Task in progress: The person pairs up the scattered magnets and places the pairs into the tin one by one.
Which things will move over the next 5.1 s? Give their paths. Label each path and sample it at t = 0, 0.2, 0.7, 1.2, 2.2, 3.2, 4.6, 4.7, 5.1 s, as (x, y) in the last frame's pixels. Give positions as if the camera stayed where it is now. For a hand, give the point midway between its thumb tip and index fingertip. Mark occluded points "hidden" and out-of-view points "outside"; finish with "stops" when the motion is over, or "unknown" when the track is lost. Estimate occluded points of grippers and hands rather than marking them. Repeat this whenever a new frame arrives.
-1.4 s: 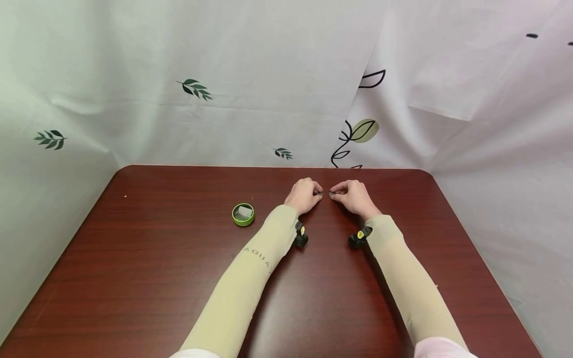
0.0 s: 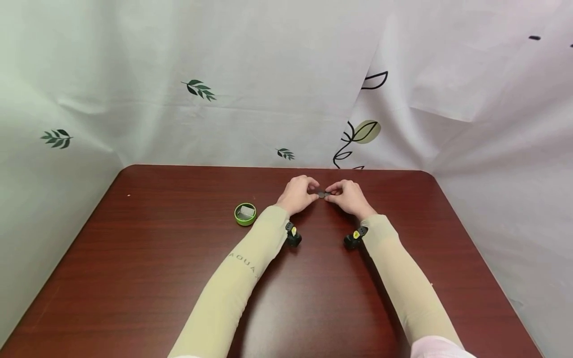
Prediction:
left hand: (315, 191) (311, 186) (298, 178) (279, 188) (246, 209) (243, 212) stops

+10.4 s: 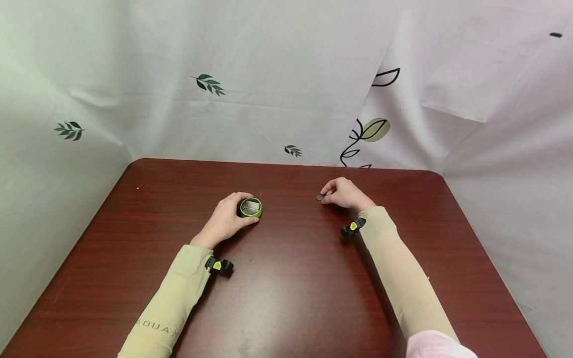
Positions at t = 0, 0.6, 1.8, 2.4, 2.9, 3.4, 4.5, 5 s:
small dark round magnet: (320, 198) (319, 198) (320, 198) (317, 198) (310, 199) (299, 201) (262, 204) (252, 204)
small dark round magnet: (321, 196) (321, 196) (319, 196) (316, 195) (309, 196) (298, 198) (261, 201) (250, 201)
right hand: (319, 199) (319, 198) (317, 198) (314, 198) (307, 198) (295, 200) (258, 205) (246, 205)

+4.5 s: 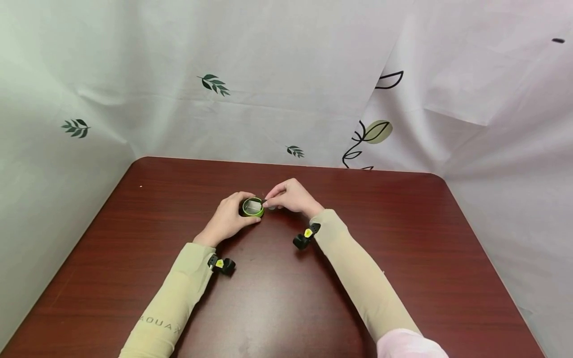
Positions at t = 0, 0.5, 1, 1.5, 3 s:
right hand: (260, 204) (249, 204) (242, 208) (245, 212) (248, 204)

